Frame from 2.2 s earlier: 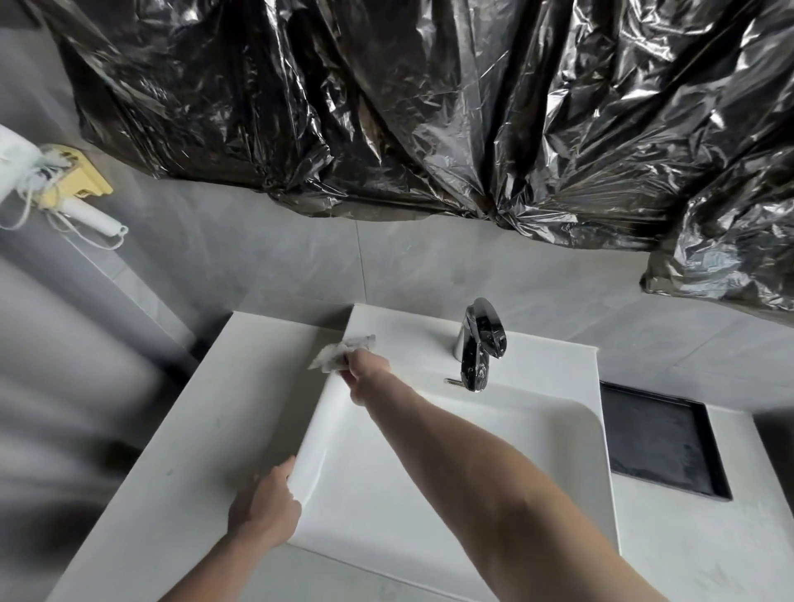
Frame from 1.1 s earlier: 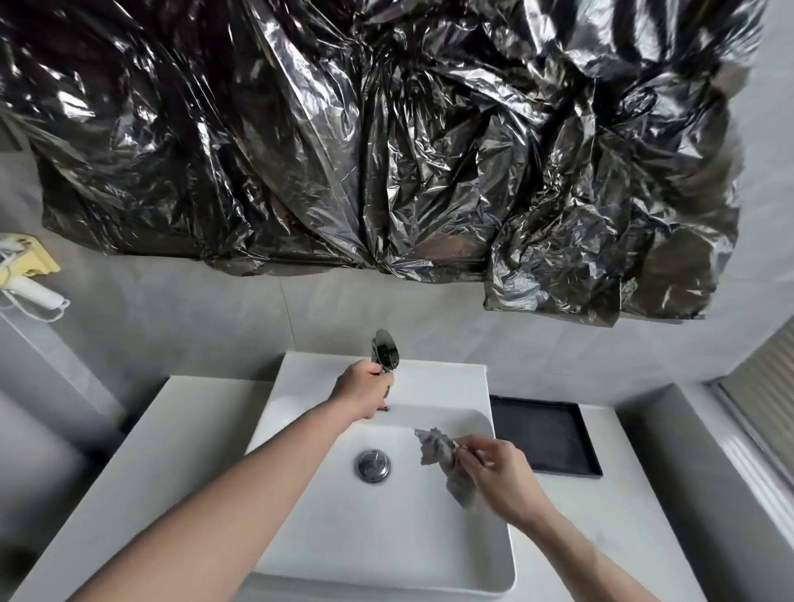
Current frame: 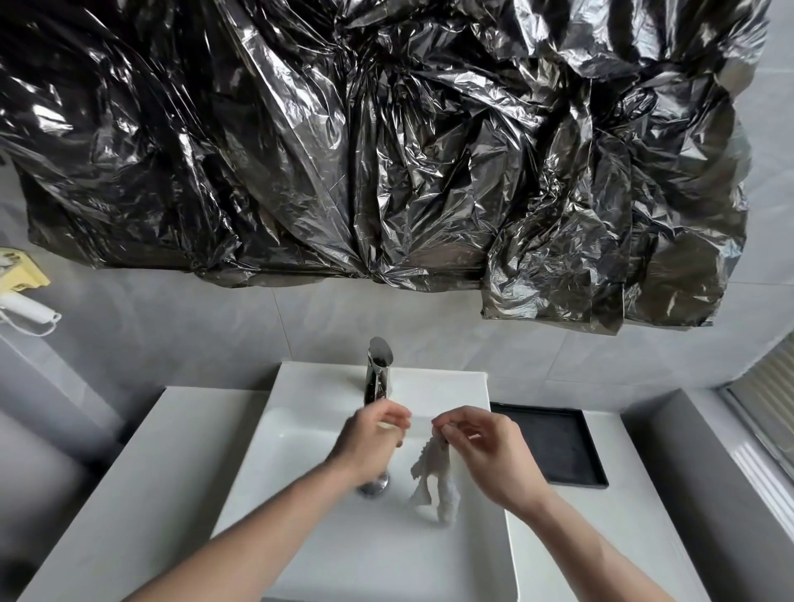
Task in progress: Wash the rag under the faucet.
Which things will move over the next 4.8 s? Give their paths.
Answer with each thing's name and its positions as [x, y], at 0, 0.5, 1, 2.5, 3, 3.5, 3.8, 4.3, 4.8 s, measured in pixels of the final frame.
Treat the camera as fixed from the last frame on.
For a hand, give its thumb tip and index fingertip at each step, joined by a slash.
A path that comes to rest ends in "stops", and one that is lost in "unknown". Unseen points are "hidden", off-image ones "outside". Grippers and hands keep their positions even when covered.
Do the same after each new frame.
gray rag: [437, 477] [423, 478] [419, 486] [337, 449] [385, 445] [387, 447] [364, 457] [364, 433] [364, 448]
left hand: [398, 431]/[408, 419] [421, 481]/[412, 475] [409, 461]/[408, 472] [338, 416]/[323, 437] [382, 455]/[381, 434] [378, 421]/[374, 434] [349, 417]/[350, 431] [358, 452]/[361, 437] [345, 448]/[350, 446]
right hand: [447, 427]/[437, 432] [435, 422]/[430, 414] [429, 417]/[428, 409] [369, 432]/[369, 440] [390, 412]/[382, 428] [386, 467]/[396, 443] [376, 452]/[376, 454] [363, 442]/[359, 441] [380, 428]/[383, 451]

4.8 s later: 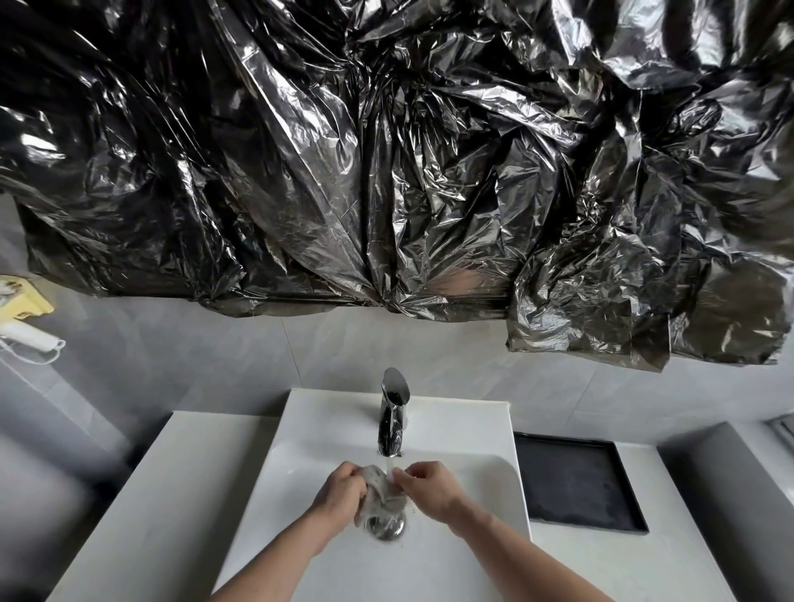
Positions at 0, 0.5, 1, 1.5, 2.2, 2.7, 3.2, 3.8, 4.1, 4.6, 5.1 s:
gray rag: [378, 493] [388, 488] [393, 495] [379, 485] [376, 478] [397, 482] [388, 480] [396, 467] [387, 466] [388, 477] [415, 520]
left hand: [357, 494]/[363, 490] [381, 467]/[372, 496] [394, 491]/[403, 485] [369, 504]/[375, 492] [371, 472]/[366, 484] [380, 471]/[397, 477] [358, 491]/[391, 462] [359, 469]/[371, 452] [362, 433]/[388, 390] [375, 436]/[404, 385] [374, 469]/[406, 426]
right hand: [396, 470]/[399, 497] [405, 471]/[410, 463] [396, 471]/[385, 500] [371, 472]/[373, 494] [387, 458]/[367, 481] [375, 468]/[381, 491] [389, 511]/[385, 499] [391, 476]/[396, 481] [370, 482]/[384, 478] [379, 472]/[390, 495] [416, 483]/[401, 504]

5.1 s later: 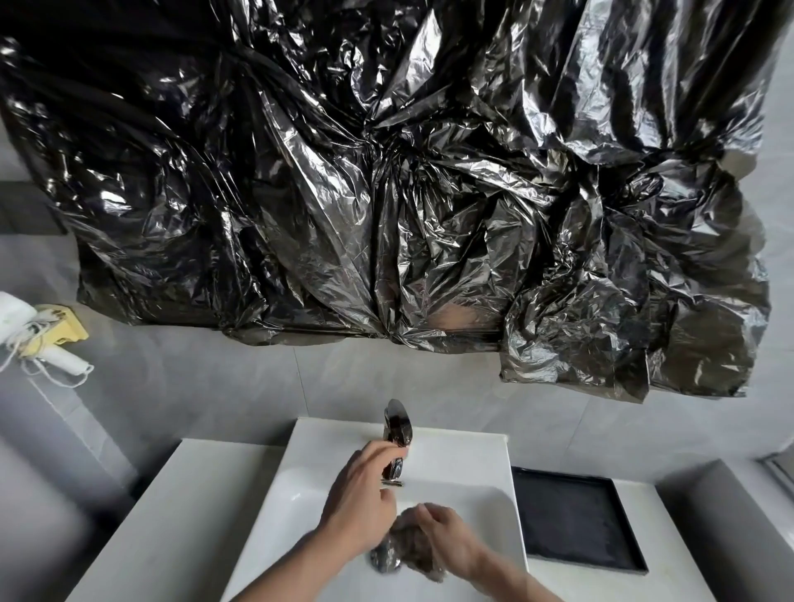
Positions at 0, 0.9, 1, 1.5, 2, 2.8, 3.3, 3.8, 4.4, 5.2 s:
gray rag: [413, 544] [418, 540] [418, 524] [414, 515] [413, 513] [413, 510] [411, 541] [411, 526] [410, 509] hidden
left hand: [376, 489]/[406, 449] [406, 540]/[409, 542] [394, 513]/[398, 522] [394, 491]/[399, 489] [401, 563]/[427, 499] [399, 553]/[403, 506] [398, 572]/[427, 511] [390, 534]/[392, 532] [395, 534]/[406, 512] [378, 521]/[400, 519]
right hand: [415, 507]/[400, 529] [413, 481]/[403, 483] [431, 476]/[420, 477] [411, 543]/[407, 525] [406, 566]/[412, 547] [415, 537]/[411, 495] [419, 565]/[429, 550] [429, 533]/[413, 537] [432, 517]/[434, 528] [435, 546]/[426, 553]

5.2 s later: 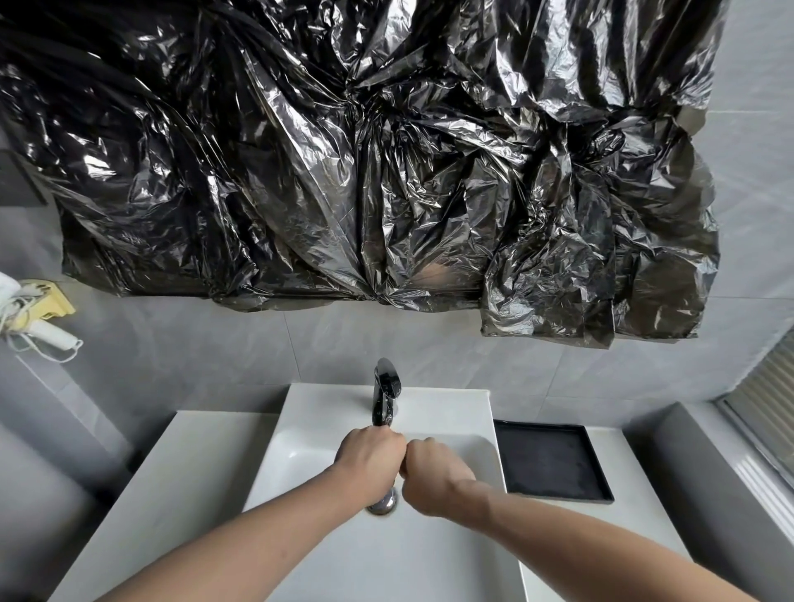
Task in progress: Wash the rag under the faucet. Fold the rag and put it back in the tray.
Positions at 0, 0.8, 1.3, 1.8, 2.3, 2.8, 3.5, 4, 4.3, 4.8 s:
gray rag: hidden [403, 447] [398, 461] [399, 470] [400, 480] [394, 526] outside outside outside outside
left hand: [373, 461]/[392, 460] [383, 453]/[396, 416] [368, 498]/[384, 461] [385, 477]/[383, 478] [396, 504]/[389, 504] [374, 534]/[364, 530] [349, 589]/outside outside outside outside
right hand: [425, 478]/[417, 483] [403, 466]/[424, 466] [393, 497]/[397, 495] [424, 474]/[412, 479] [417, 482]/[408, 484] [407, 531]/[419, 541] [421, 588]/outside outside outside outside

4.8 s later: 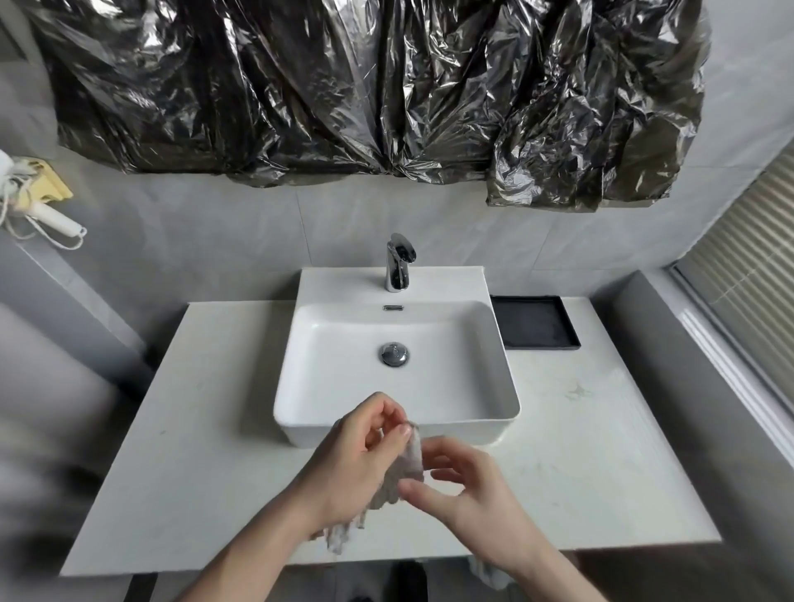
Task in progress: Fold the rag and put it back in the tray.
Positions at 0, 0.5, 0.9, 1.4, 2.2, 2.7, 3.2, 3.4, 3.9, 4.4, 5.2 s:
gray rag: [392, 478] [438, 499] [490, 493] [582, 433] [577, 479] [566, 475] [553, 477] [559, 472] [539, 480] [548, 477] [597, 379]
left hand: [407, 423]/[406, 430] [390, 472]/[404, 476] [430, 450]/[435, 460] [512, 413]/[529, 413] [546, 498]/[558, 505] [523, 475]/[526, 455] [527, 509]/[540, 481] [528, 504]/[545, 481] [523, 508]/[533, 489] [530, 494]/[546, 475] [586, 367]/[562, 374]
right hand: [402, 482]/[403, 466] [479, 477]/[489, 487] [547, 470]/[556, 464] [625, 413]/[629, 414] [634, 504]/[632, 498] [590, 455]/[586, 432] [573, 457]/[582, 466] [586, 457]/[589, 460] [540, 476]/[525, 464] [566, 491]/[571, 488] [609, 375]/[603, 370]

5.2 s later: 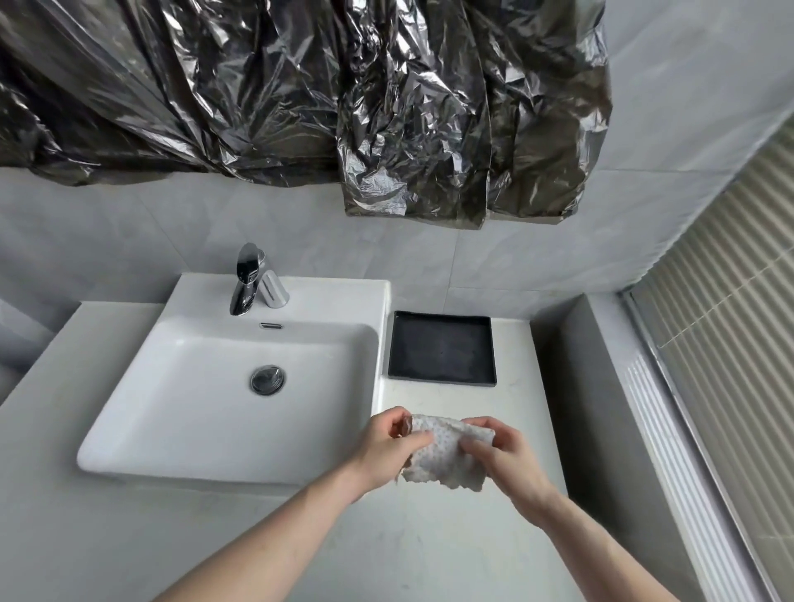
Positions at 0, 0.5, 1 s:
gray rag: [445, 452] [452, 403] [450, 350]
left hand: [431, 436]/[402, 441] [428, 383]/[423, 386] [430, 353]/[422, 338]
right hand: [466, 446]/[460, 438] [467, 387]/[471, 390] [467, 348]/[472, 340]

